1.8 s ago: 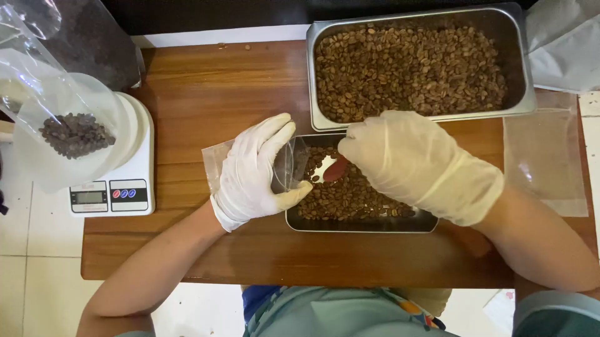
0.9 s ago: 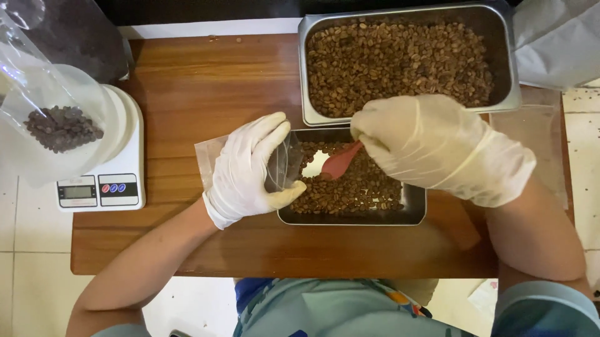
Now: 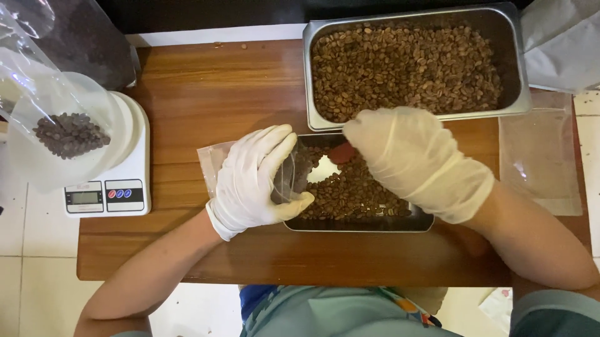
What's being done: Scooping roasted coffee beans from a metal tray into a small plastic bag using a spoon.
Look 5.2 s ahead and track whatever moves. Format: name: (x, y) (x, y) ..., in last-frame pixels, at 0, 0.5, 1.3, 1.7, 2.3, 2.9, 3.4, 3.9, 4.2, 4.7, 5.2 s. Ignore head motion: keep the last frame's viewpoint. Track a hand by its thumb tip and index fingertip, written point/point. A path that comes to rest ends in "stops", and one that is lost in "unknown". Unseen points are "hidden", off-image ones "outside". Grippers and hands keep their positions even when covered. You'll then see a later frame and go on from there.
red plastic spoon: (343, 154) (341, 164) (337, 159) (330, 169) (330, 168) (326, 164) (328, 150) (333, 180) (412, 164) (364, 169) (396, 166)
small clear plastic bag: (284, 174) (279, 167) stops
left hand: (312, 191)/(292, 138) (303, 184)/(289, 127) (303, 173)/(288, 120) stops
right hand: (366, 136)/(388, 142) (355, 165)/(356, 163) (368, 156)/(372, 166) (358, 164)/(367, 171) (356, 161)/(365, 170) (354, 155)/(363, 167) (359, 146)/(359, 154) (355, 164)/(353, 174) (421, 178)/(440, 210) (399, 180)/(392, 171) (444, 174)/(429, 166)

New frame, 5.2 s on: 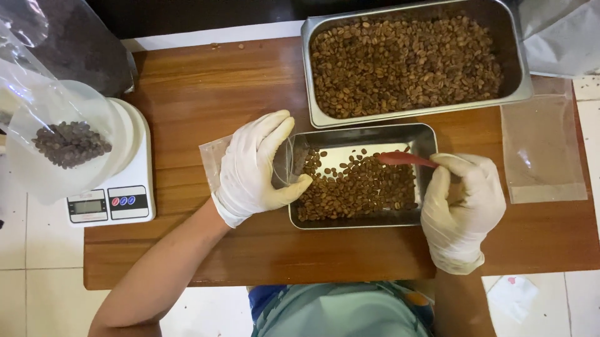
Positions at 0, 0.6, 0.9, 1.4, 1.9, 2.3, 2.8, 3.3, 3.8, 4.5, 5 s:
red plastic spoon: (403, 159) (320, 161) (345, 186) (330, 179) (331, 149) (325, 164) (339, 145) (318, 148) (380, 146) (319, 157) (321, 168)
left hand: (307, 173)/(290, 121) (311, 175)/(292, 121) (311, 177)/(290, 123) (310, 176)/(290, 124) (309, 175)/(287, 123) (308, 175)/(288, 125) (312, 180)/(291, 129) (318, 185)/(295, 132) (312, 188)/(294, 134) stops
right hand: (451, 165)/(437, 157) (348, 169)/(350, 170) (371, 188)/(367, 181) (369, 169)/(363, 179) (385, 148)/(381, 161) (367, 153)/(366, 163) (372, 135)/(385, 156) (338, 148)/(363, 156) (380, 166)/(401, 134) (344, 162)/(361, 160) (346, 156)/(359, 162)

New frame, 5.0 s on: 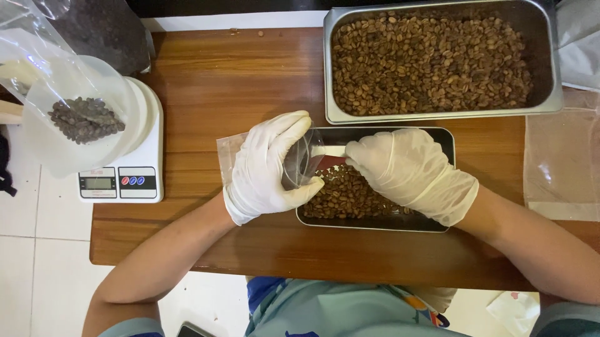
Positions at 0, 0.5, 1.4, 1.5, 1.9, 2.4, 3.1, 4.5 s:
red plastic spoon: (330, 162) (354, 129) (326, 160) (327, 160) (330, 160) (355, 132) (341, 144) (332, 174)
right hand: (357, 152)/(370, 159) (387, 127)/(411, 143) (359, 141)/(357, 152) (360, 142)/(359, 154) (359, 147)/(361, 152) (391, 119)/(406, 138) (378, 146)/(393, 161) (357, 162)/(359, 165)

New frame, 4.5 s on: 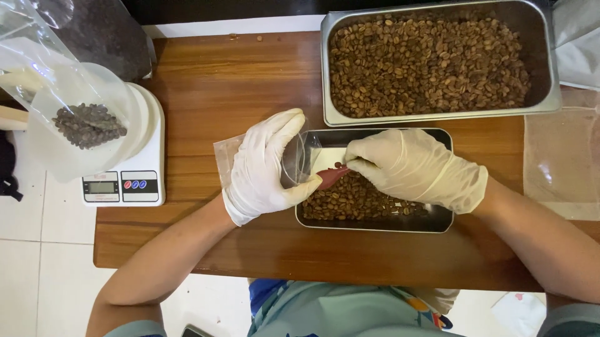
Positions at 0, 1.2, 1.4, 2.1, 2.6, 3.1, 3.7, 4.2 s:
red plastic spoon: (331, 176) (327, 164) (326, 168) (357, 143) (355, 132) (334, 167) (325, 169) (335, 153)
right hand: (355, 164)/(357, 166) (349, 151)/(363, 159) (348, 153)/(361, 159) (395, 129)/(395, 144) (392, 130)/(400, 145) (372, 151)/(371, 162) (358, 152)/(361, 164) (372, 142)/(376, 151)

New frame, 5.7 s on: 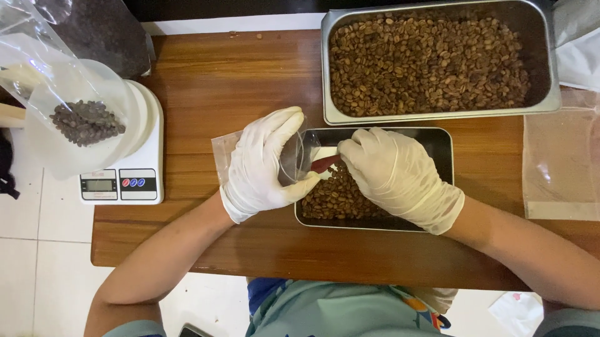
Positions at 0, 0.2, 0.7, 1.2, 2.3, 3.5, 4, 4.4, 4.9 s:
red plastic spoon: (324, 163) (325, 167) (328, 168) (349, 147) (347, 157) (328, 137) (343, 141) (326, 161) (326, 167)
right hand: (349, 152)/(359, 162) (351, 155)/(358, 162) (356, 153)/(357, 159) (388, 136)/(392, 146) (392, 149)/(385, 157) (373, 147)/(374, 155) (390, 147)/(387, 154) (351, 155)/(365, 164) (352, 155)/(364, 166)

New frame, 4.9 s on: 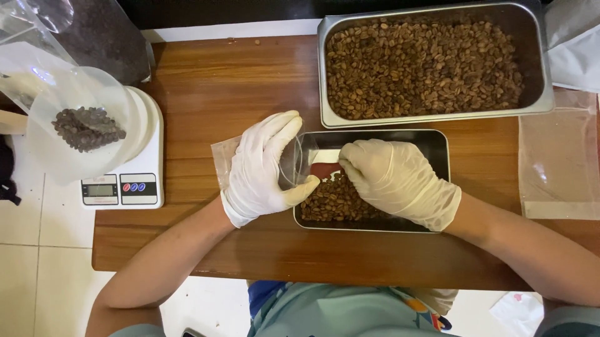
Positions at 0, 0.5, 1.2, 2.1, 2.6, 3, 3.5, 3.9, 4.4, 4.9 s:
red plastic spoon: (324, 169) (325, 166) (326, 189) (354, 144) (329, 166) (325, 167) (341, 155) (331, 136) (358, 153) (351, 163)
right hand: (350, 157)/(362, 168) (352, 154)/(358, 163) (367, 180)/(361, 176) (394, 139)/(403, 158) (367, 161)/(371, 173) (357, 159)/(364, 170) (373, 143)/(380, 160) (383, 131)/(380, 149) (394, 142)/(400, 156) (388, 148)/(389, 158)

